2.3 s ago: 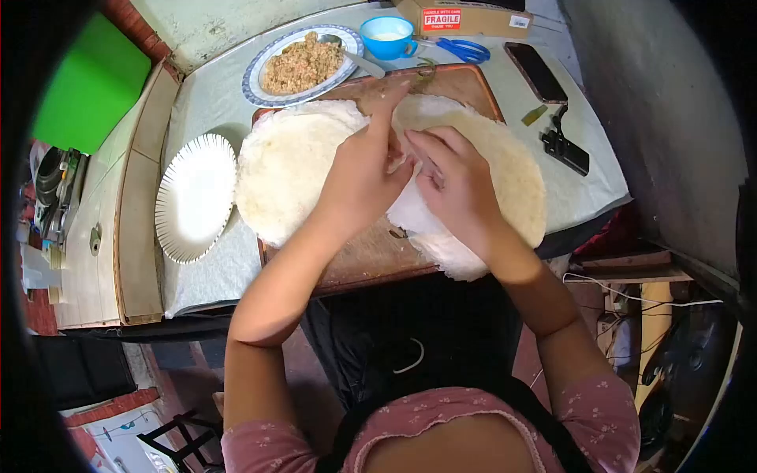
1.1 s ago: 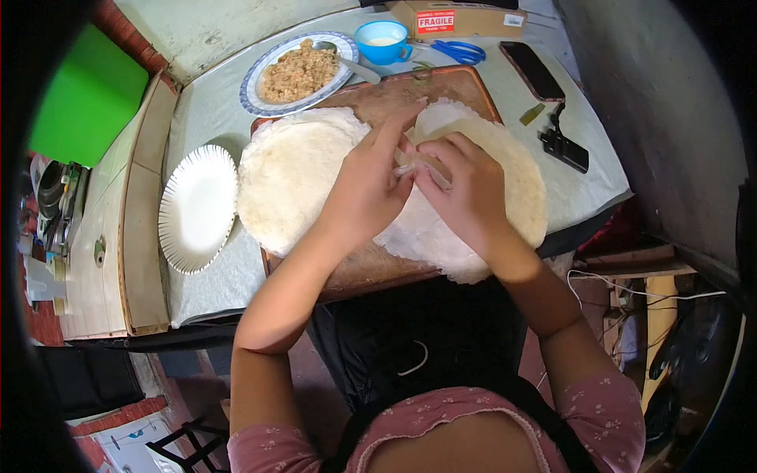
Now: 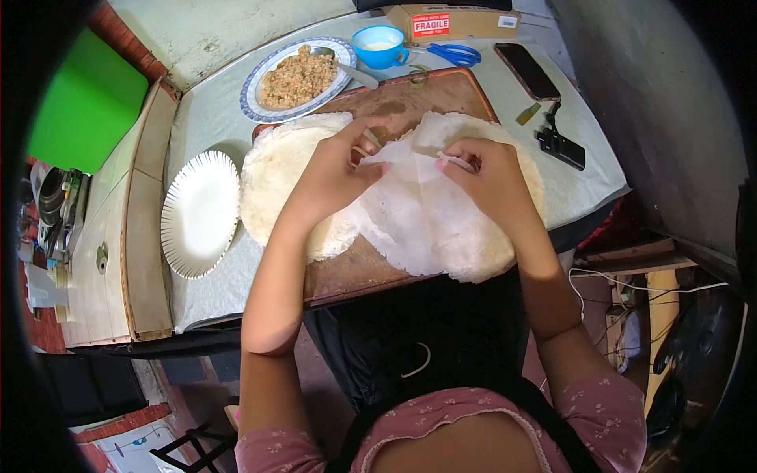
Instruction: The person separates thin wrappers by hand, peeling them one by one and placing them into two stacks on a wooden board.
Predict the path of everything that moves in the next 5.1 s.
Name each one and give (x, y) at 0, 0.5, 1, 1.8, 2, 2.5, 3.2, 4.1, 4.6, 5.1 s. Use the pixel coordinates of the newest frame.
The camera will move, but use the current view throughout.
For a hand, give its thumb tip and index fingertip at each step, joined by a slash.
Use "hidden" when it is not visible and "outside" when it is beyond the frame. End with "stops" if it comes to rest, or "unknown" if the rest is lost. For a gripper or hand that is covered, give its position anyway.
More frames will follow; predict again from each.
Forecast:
thin round white wrapper: (420, 199) (406, 188) (410, 184) (397, 162) (393, 160) (380, 173) (381, 171) (379, 167) (386, 163) (386, 163)
thin round white wrapper: (412, 207) (402, 197) (405, 190) (391, 168) (389, 169) (372, 183) (373, 182) (369, 175) (378, 174) (379, 170)
left hand: (381, 173)/(388, 124) (394, 157)/(383, 97) (384, 184)/(378, 96) (360, 160)/(379, 146) (354, 147)/(367, 134) (355, 162)/(369, 124) (348, 164)/(366, 126) (349, 154)/(362, 129) (360, 162)/(373, 124) (350, 160)/(362, 132)
right hand: (443, 165)/(449, 160) (416, 196)/(399, 160) (460, 194)/(446, 181) (414, 201)/(401, 186) (422, 193)/(413, 180) (373, 185)/(370, 173) (359, 182)/(367, 175) (393, 184)/(390, 175) (384, 176)/(368, 169) (401, 185)/(391, 182)

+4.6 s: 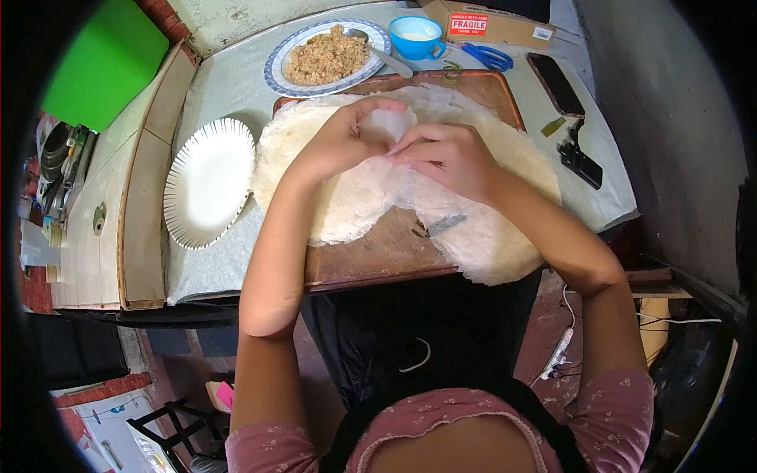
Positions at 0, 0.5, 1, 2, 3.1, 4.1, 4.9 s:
thin round white wrapper: (414, 154) (414, 154) (410, 164) (417, 165) (439, 157) (458, 199) (449, 208)
thin round white wrapper: (405, 163) (406, 160) (402, 172) (408, 174) (432, 164) (450, 202) (442, 212)
left hand: (387, 149)/(405, 113) (376, 145)/(392, 119) (379, 152)/(396, 124) (387, 151)/(401, 126) (391, 138)/(398, 108) (424, 172)/(424, 115) (419, 179)/(414, 101)
right hand: (410, 167)/(396, 157) (427, 177)/(418, 173) (398, 177)/(406, 167) (409, 176)/(415, 170) (485, 140)/(488, 107) (445, 126)/(427, 115) (442, 172)/(439, 154)

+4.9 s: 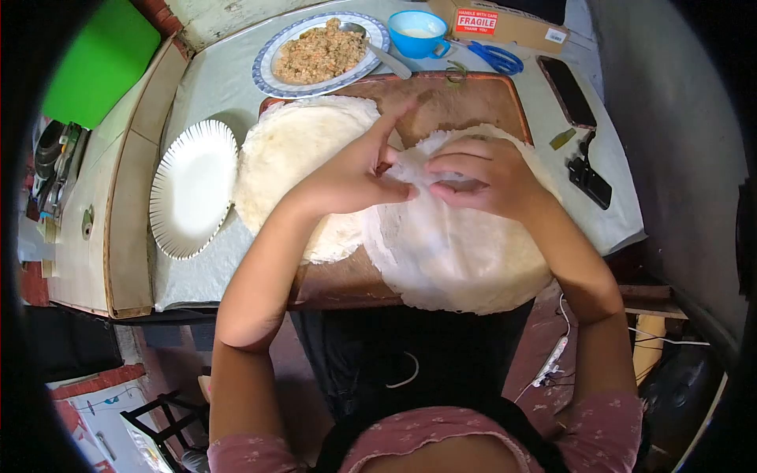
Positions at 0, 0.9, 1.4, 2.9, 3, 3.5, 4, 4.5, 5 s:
left hand: (411, 196)/(411, 107) (403, 207)/(420, 117) (402, 204)/(416, 113) (407, 170)/(411, 169) (405, 169)/(408, 169) (402, 160)/(410, 161) (401, 169)/(392, 165) (423, 159)/(427, 159) (431, 173)/(439, 165)
right hand: (438, 189)/(436, 170) (445, 184)/(454, 161) (451, 173)/(450, 127) (467, 181)/(472, 173) (466, 183)/(471, 174) (470, 186)/(464, 177) (469, 175)/(467, 166) (463, 175)/(461, 168) (451, 166)/(455, 154)

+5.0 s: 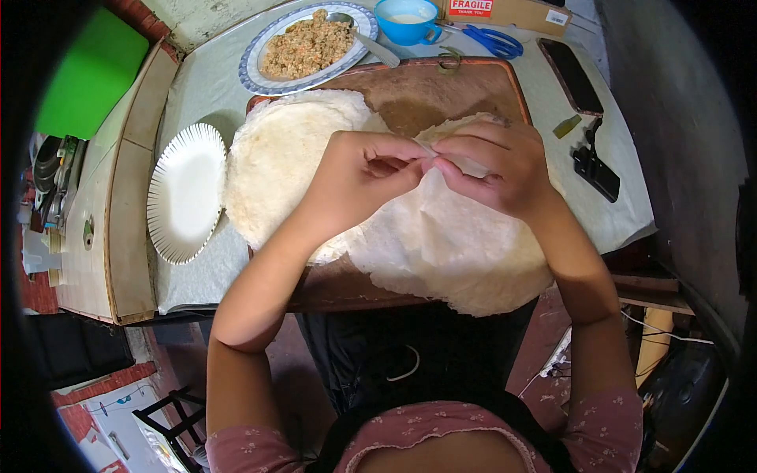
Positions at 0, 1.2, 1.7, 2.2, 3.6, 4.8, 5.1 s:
thin round white wrapper: (435, 225) (439, 229) (441, 229) (441, 229) (456, 208) (491, 224) (493, 188)
thin round white wrapper: (428, 229) (431, 232) (430, 232) (430, 232) (424, 225) (469, 259) (478, 270)
left hand: (421, 170)/(429, 160) (416, 183)/(422, 169) (414, 180)/(423, 167) (417, 177)/(425, 166) (418, 173)/(418, 169) (469, 204)/(461, 198) (471, 217)/(457, 211)
right hand: (443, 161)/(445, 149) (441, 167)/(445, 162) (442, 163)/(450, 160) (438, 157)/(447, 149) (451, 127)/(448, 126) (532, 195)/(526, 181) (535, 210)/(538, 167)

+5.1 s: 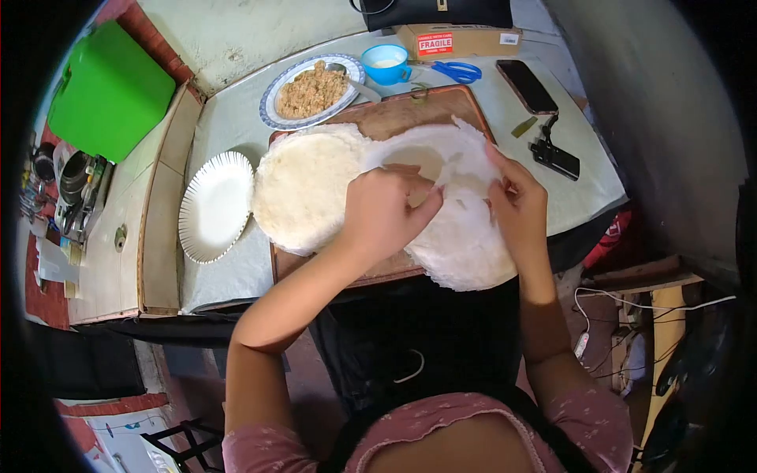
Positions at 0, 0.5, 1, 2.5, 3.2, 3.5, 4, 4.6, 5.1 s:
thin round white wrapper: (452, 171) (455, 175) (451, 189) (470, 187) (461, 202) (456, 192) (457, 194) (463, 206) (462, 198)
thin round white wrapper: (452, 236) (456, 242) (459, 244) (445, 226) (413, 233) (414, 225) (412, 228) (419, 242) (436, 230)
left hand: (436, 191)/(427, 191) (441, 239)/(426, 227) (451, 234)/(477, 210) (435, 251)/(456, 227) (397, 269)/(412, 247) (442, 258)/(464, 241) (430, 265)/(445, 244) (403, 269)/(411, 256) (420, 255)/(448, 233)
right hand: (492, 186)/(485, 151) (475, 201)/(465, 173) (481, 197)/(463, 171) (464, 209)/(477, 155) (480, 210)/(480, 154) (467, 214)/(480, 149) (476, 211)/(470, 191) (497, 198)/(491, 185) (459, 217)/(475, 183)

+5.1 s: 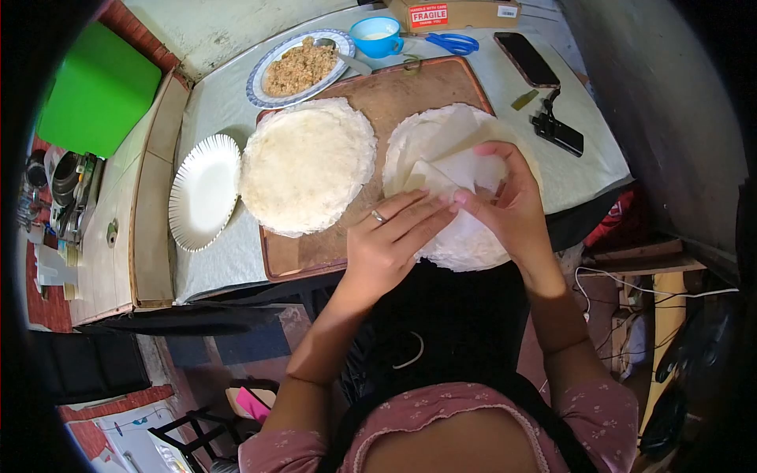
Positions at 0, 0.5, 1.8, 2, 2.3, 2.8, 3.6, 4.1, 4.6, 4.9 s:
thin round white wrapper: (459, 171) (470, 181) (288, 171) (291, 170) (300, 165) stops
thin round white wrapper: (432, 207) (414, 234) (306, 312) (300, 312) (292, 298) (310, 166) (301, 159) stops
left hand: (415, 234)/(445, 209) (402, 257)/(415, 238) (281, 333)/(285, 310) (288, 338)/(288, 310) (277, 239)/(281, 231) (297, 118)/(288, 121) (397, 217)/(375, 208) (384, 179)/(367, 186) (380, 157)/(364, 178) (369, 233)/(359, 215)
right hand: (457, 193)/(474, 156) (489, 169)/(496, 136) (316, 162)/(291, 115) (323, 168)/(299, 116) (331, 148)/(320, 115) (322, 103)/(329, 119) (525, 142)/(520, 127) (501, 176)/(501, 152) (384, 232)/(398, 216) (394, 220)/(403, 218)

